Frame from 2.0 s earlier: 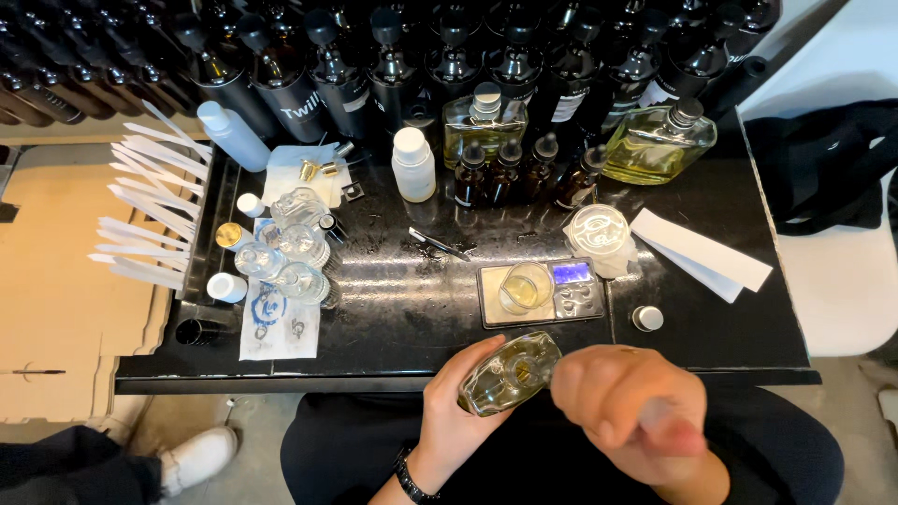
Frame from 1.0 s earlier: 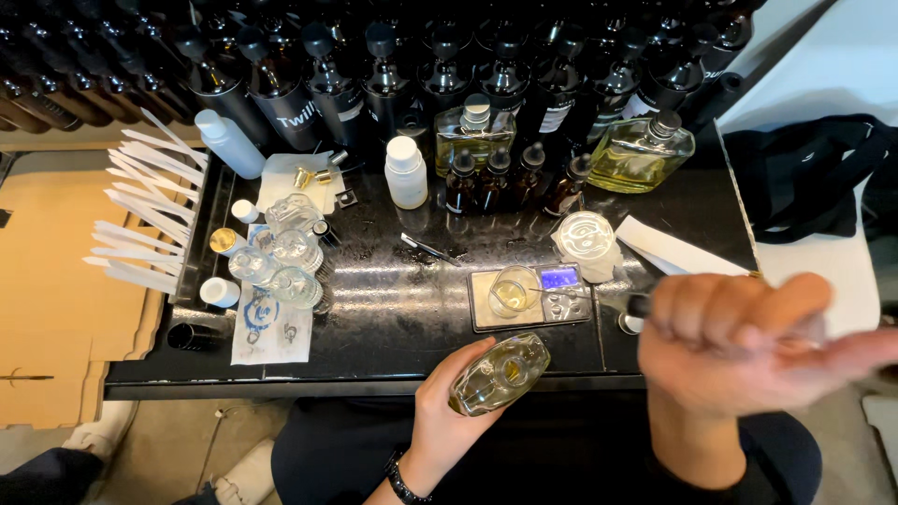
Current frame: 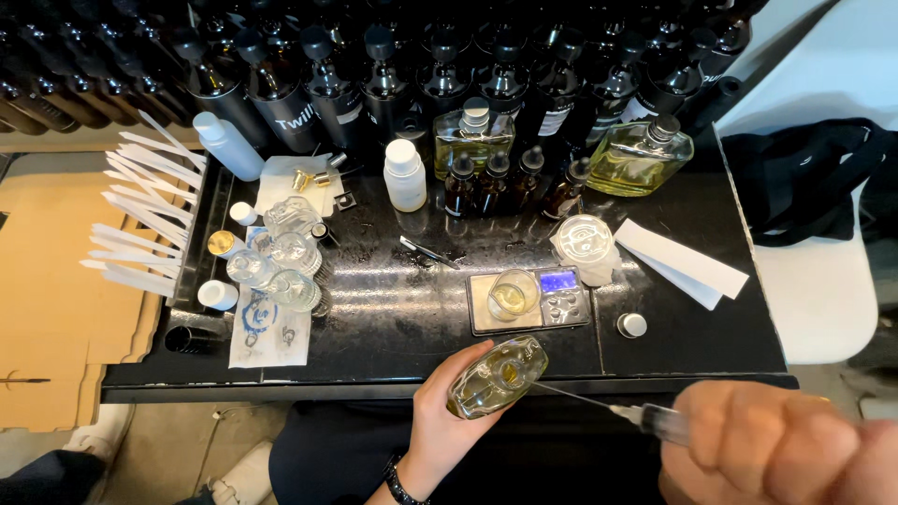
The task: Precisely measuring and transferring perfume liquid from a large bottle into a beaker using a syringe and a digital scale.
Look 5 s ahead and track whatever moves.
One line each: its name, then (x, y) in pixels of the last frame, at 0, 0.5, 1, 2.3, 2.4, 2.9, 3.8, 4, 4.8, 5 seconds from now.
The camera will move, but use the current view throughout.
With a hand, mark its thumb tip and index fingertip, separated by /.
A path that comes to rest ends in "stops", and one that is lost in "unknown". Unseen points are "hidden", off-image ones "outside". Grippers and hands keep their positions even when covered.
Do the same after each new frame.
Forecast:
clear syringe with long needle: (681, 426) (584, 382) (666, 403) (684, 424) (652, 414) (575, 378) (733, 373) (699, 332) (637, 309) (647, 320)
right hand: (842, 485)/(830, 499) (655, 410)/(577, 420) (872, 465)/(797, 453) (879, 486)/outside (843, 467)/(733, 470) (635, 399)/(565, 412) outside/(885, 439) outside/(779, 378) (763, 304)/(695, 304) (786, 327)/(711, 315)

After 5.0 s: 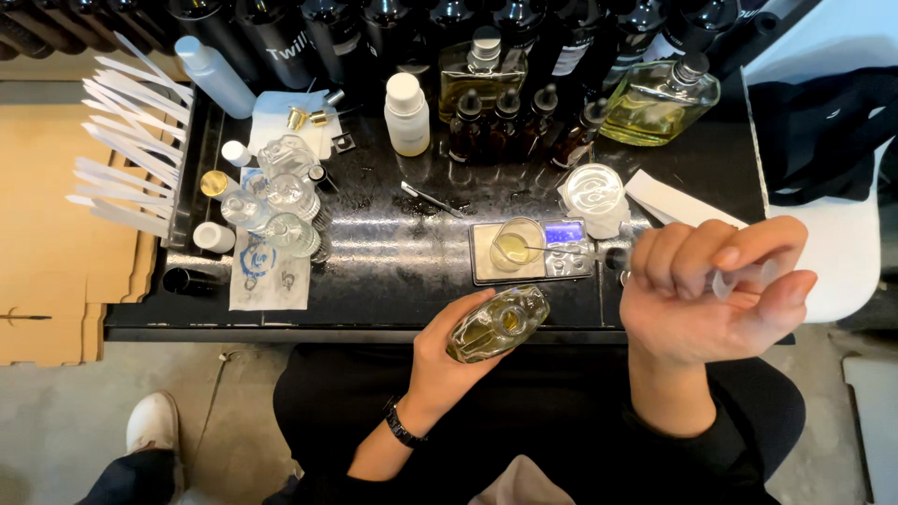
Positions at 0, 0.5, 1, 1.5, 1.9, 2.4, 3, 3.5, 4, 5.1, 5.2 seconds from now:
clear syringe with long needle: (657, 268) (671, 302) (669, 369) (574, 329) (626, 348) (684, 291) (656, 272) (683, 383) (578, 334) (650, 283) (648, 283)
right hand: (806, 276)/(725, 264) (876, 344)/(782, 329) outside/(788, 438) (647, 371)/(557, 360) (815, 415)/(671, 386) (886, 359)/(757, 344) (803, 295)/(718, 274) (850, 466)/(822, 460) (649, 358)/(570, 364) (763, 271)/(706, 281) (760, 269)/(706, 278)

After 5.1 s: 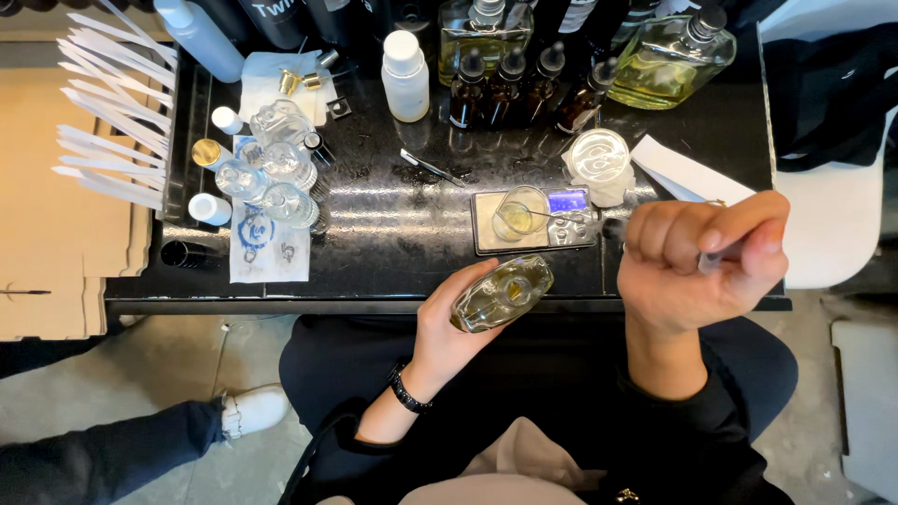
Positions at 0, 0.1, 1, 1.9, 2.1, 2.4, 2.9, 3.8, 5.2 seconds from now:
clear syringe with long needle: (657, 245) (655, 245) (598, 322) (715, 307) (683, 250) (636, 222) (687, 261) (609, 305) (696, 337)
right hand: (775, 231)/(715, 243) (772, 229)/(715, 240) (706, 363)/(624, 368) outside/(866, 365) outside/(783, 289) (751, 184)/(704, 199) outside/(815, 305) (744, 326)/(645, 334) (891, 395)/(826, 401)

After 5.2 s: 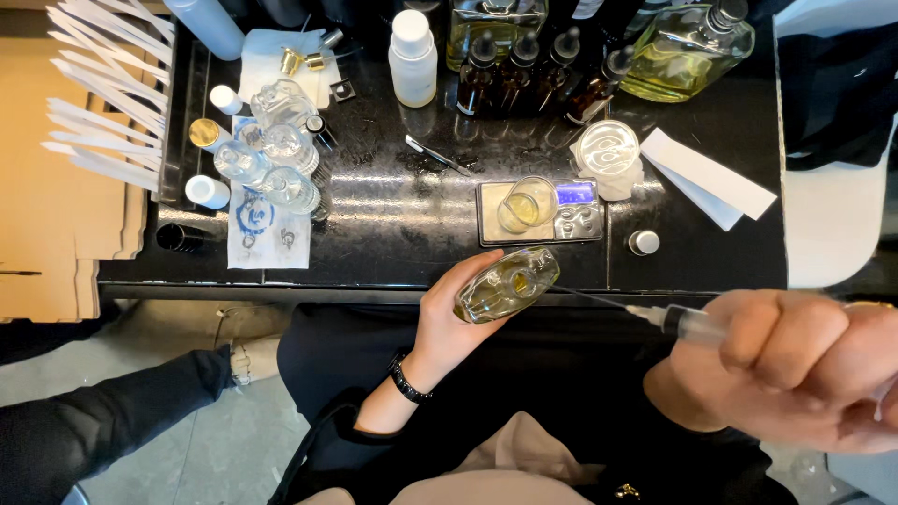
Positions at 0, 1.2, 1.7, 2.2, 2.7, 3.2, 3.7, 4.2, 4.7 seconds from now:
clear syringe with long needle: (704, 328) (740, 317) (646, 240) (701, 316) (654, 329) (599, 294) (753, 309) (651, 236) (704, 342)
right hand: outside/(836, 396) (845, 356)/(852, 381) (769, 231)/(710, 240) outside/(837, 388) (846, 399)/(732, 389) (706, 321)/(610, 326) (846, 359)/(854, 372) (767, 222)/(711, 232) (865, 416)/(829, 408)

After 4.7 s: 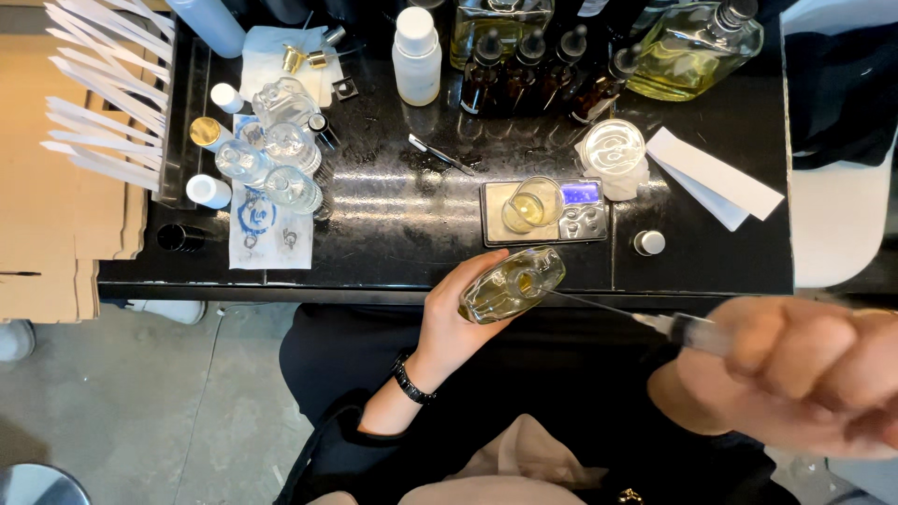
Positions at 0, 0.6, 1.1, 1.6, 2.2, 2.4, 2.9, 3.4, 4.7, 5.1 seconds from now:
clear syringe with long needle: (711, 338) (610, 287) (759, 314) (652, 239) (693, 327) (618, 302) (615, 287) (754, 301) (664, 230) (722, 289)
right hand: (878, 413)/(840, 405) (716, 306)/(620, 318) (887, 384)/(861, 386) (768, 227)/(710, 240) outside/(843, 405) (726, 326)/(631, 333) (722, 298)/(635, 313) (887, 341)/(879, 360) (827, 258)/(744, 245) (850, 325)/(835, 350)

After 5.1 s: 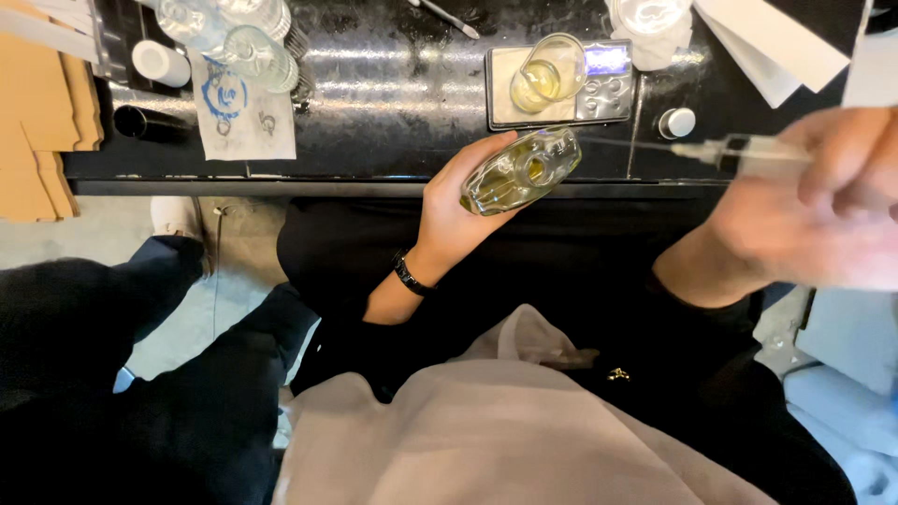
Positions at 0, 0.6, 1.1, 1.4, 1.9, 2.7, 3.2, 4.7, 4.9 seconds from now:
clear syringe with long needle: (769, 157) (654, 182) (669, 158) (678, 139) (696, 125) (625, 142) (648, 140) (757, 71) (756, 162)
left hand: (530, 197)/(508, 139) (530, 196)/(509, 137) (530, 190)/(509, 129) (529, 182)/(512, 124) (529, 180)/(513, 117) (528, 179)/(508, 117) stops
right hand: outside/(888, 224) (814, 210)/(694, 206) (841, 175)/(713, 181) (852, 149)/(716, 172) (896, 119)/(738, 159) (742, 179)/(621, 187) (816, 168)/(665, 172) outside outside

